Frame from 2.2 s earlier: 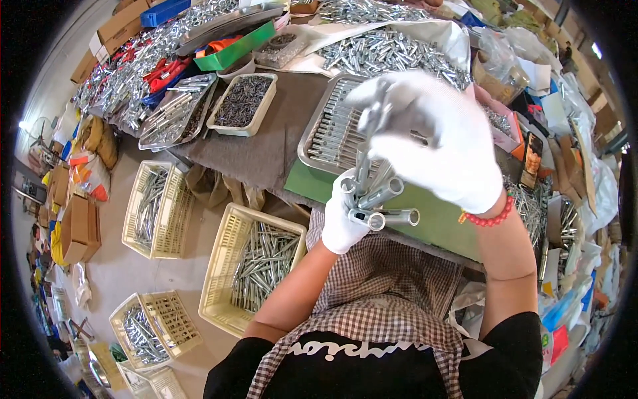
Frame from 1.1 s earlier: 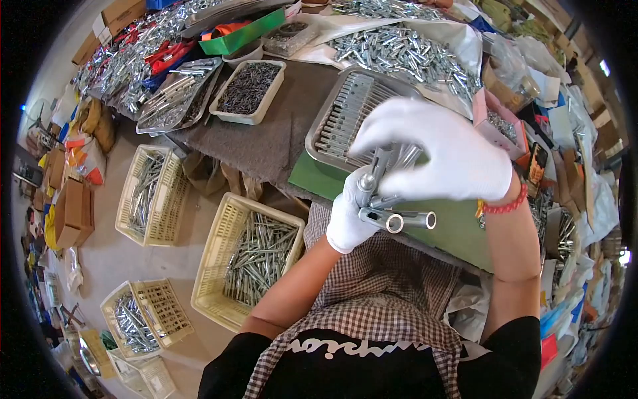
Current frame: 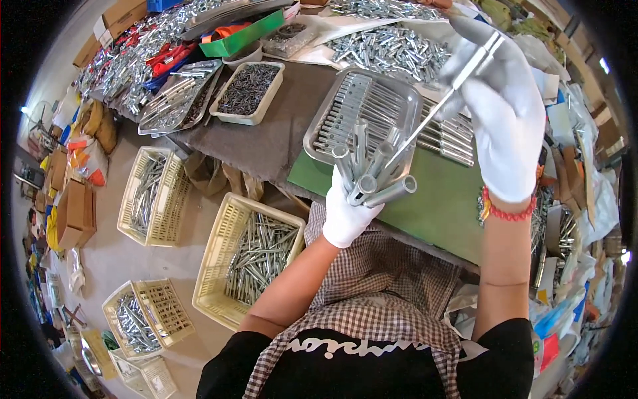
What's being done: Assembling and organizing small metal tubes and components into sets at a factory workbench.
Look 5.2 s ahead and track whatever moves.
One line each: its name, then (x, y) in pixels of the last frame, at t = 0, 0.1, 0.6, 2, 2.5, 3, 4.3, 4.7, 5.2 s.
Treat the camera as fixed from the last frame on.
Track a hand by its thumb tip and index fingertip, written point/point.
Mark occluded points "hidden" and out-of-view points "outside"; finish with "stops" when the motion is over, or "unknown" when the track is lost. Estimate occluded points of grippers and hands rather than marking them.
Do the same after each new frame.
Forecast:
bundle of metal tubes: (369, 176) (368, 173) (363, 176) (362, 179) (356, 172) (330, 167) (467, 192) (465, 214) (454, 202)
thin metal rod with sleeve: (449, 95) (441, 108) (382, 158) hidden hidden hidden hidden hidden hidden
thin metal rod with sleeve: hidden hidden hidden hidden (482, 128) (407, 159) hidden hidden hidden
left hand: (382, 196)/(359, 160) (382, 195)/(355, 157) (391, 188)/(360, 156) (382, 195)/(358, 161) (376, 198)/(349, 161) (366, 186)/(340, 155) (453, 218)/(454, 174) (456, 215)/(458, 188) (469, 221)/(466, 188)
right hand: (458, 84)/(453, 27) (443, 122)/(432, 54) (392, 170)/(381, 146) (355, 110)/(358, 103) (478, 133)/(475, 92) (410, 180)/(411, 154) (450, 204)/(504, 161) (454, 221)/(502, 175) (464, 215)/(473, 201)

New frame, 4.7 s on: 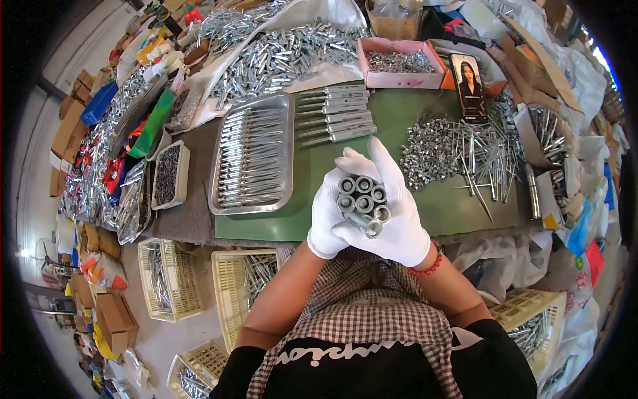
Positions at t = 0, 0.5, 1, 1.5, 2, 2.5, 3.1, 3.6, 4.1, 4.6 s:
bundle of metal tubes: (363, 201) (337, 199) (367, 162) (360, 146) (364, 154) (362, 157) (365, 160) (364, 154) (363, 151) (360, 147)
assembled metal tube: hidden (338, 206) (493, 150) (443, 172) (455, 137) (435, 116) (362, 94) hidden hidden hidden
left hand: (366, 201)/(356, 171) (388, 199)/(369, 165) (361, 173)/(362, 142) (361, 163)/(357, 128) (374, 176)/(356, 122) (374, 182)/(352, 128) (373, 185)/(365, 146) (367, 178)/(363, 142) (358, 172)/(354, 139) (345, 177)/(345, 149)
right hand: (340, 221)/(369, 141) (328, 218)/(331, 199) (532, 131)/(502, 111) (447, 148)/(437, 144) (431, 140)/(428, 130) (420, 117)/(419, 109) (362, 98)/(368, 94) (367, 83)/(362, 83) (373, 70)/(359, 77) (381, 92)/(370, 94)

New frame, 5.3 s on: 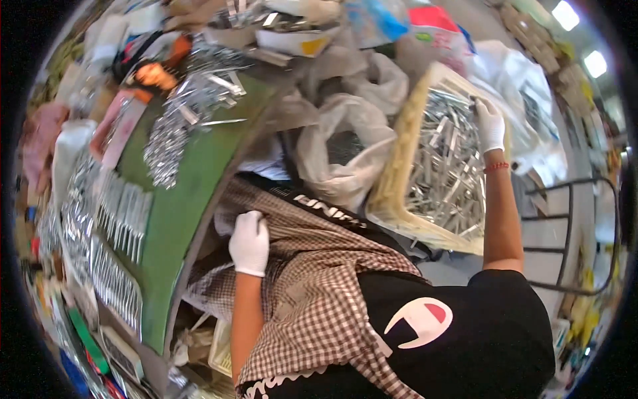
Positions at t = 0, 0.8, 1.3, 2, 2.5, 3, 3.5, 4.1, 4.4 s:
bundle of metal tubes: hidden hidden (398, 109) (315, 229) (316, 224) (302, 219) (297, 217) (307, 215) (278, 207)
left hand: (267, 221)/(260, 213) (274, 237)/(270, 228) (317, 180)/(318, 163) (304, 210)/(325, 204) (310, 213)/(333, 208) (294, 207)/(313, 197) (305, 203)/(315, 196) (320, 211)/(301, 186) (275, 194)/(285, 187)
right hand: (479, 106)/(474, 101) (471, 145)/(478, 146) (428, 137)/(420, 121) (478, 175)/(495, 173) (484, 168)/(489, 170) (490, 169)/(494, 159) (490, 101)/(488, 98) (315, 148)/(307, 124) (322, 168)/(309, 124)

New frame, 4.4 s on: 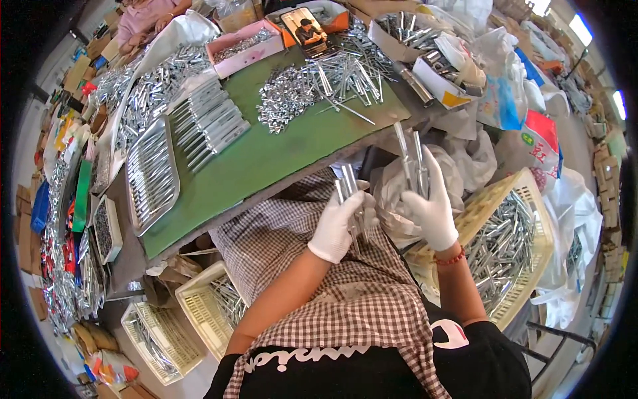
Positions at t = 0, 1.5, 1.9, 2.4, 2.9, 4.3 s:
bundle of metal tubes: (352, 202) (343, 221) (338, 219) (346, 216) (363, 219) (350, 214)
left hand: (356, 191)/(366, 190) (348, 219)/(353, 204) (346, 213)/(350, 200) (354, 212)/(360, 197) (369, 214)/(383, 206) (352, 205)/(365, 197)
right hand: (408, 194)/(416, 155) (472, 269)/(486, 250) (477, 253)/(485, 243) (528, 241)/(525, 239) (403, 158)/(393, 149) (345, 187)/(342, 167)

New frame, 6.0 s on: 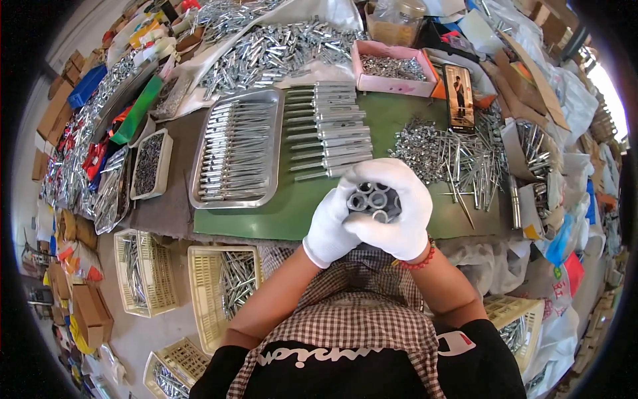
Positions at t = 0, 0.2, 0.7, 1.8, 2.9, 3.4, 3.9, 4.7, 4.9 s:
bundle of metal tubes: (374, 201) (375, 202) (370, 196) (280, 210) (286, 221) (279, 224) (243, 225) (244, 219) (242, 219)
thin metal rod with sleeve: hidden hidden hidden hidden (234, 162) (226, 183) hidden hidden hidden
thin metal rod with sleeve: hidden hidden hidden hidden hidden hidden hidden (246, 119) (233, 165)
left hand: (379, 215)/(372, 185) (382, 216)/(367, 179) (376, 208)/(358, 170) (256, 213)/(264, 198) (253, 205)/(272, 198) (242, 205)/(271, 195) (242, 223)/(239, 210) (273, 219)/(237, 202) (275, 220)/(233, 203)
right hand: (358, 215)/(367, 172) (368, 222)/(370, 174) (357, 194)/(356, 192) (229, 132)/(230, 129) (239, 173)/(229, 142) (233, 198)/(225, 184) (227, 134)/(229, 126) (236, 107)/(224, 67) (237, 175)/(221, 142)

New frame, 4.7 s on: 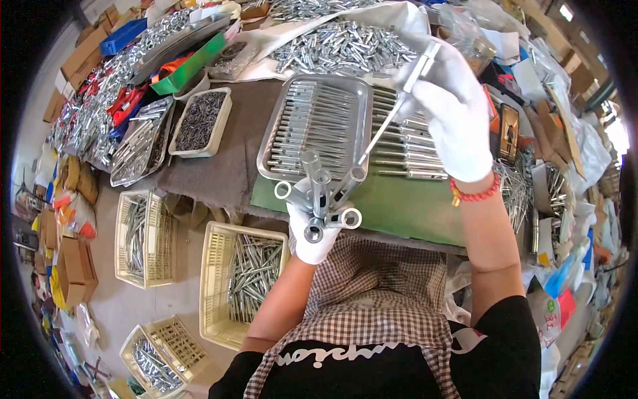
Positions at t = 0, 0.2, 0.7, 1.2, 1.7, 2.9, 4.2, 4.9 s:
bundle of metal tubes: (320, 199) (319, 199) (322, 201) (324, 195) (327, 191) (309, 209) (315, 201) (346, 189)
thin metal rod with sleeve: (401, 102) (382, 138) (365, 165) hidden hidden hidden hidden hidden
thin metal rod with sleeve: hidden hidden hidden hidden (323, 91) (312, 162) hidden hidden
thin metal rod with sleeve: hidden hidden hidden hidden hidden hidden (302, 90) (317, 123)
left hand: (350, 205)/(319, 180) (354, 206)/(313, 181) (341, 202)/(318, 179) (324, 192)/(322, 182) (349, 202)/(320, 182) (328, 196)/(315, 178) (346, 207)/(311, 183) (351, 206)/(323, 177)
right hand: (397, 88)/(391, 47) (381, 149)/(378, 112) (369, 184)/(354, 156) (310, 99)/(310, 96) (316, 76)/(314, 63) (332, 172)/(320, 153) (305, 95)/(307, 88) (326, 136)/(307, 91)

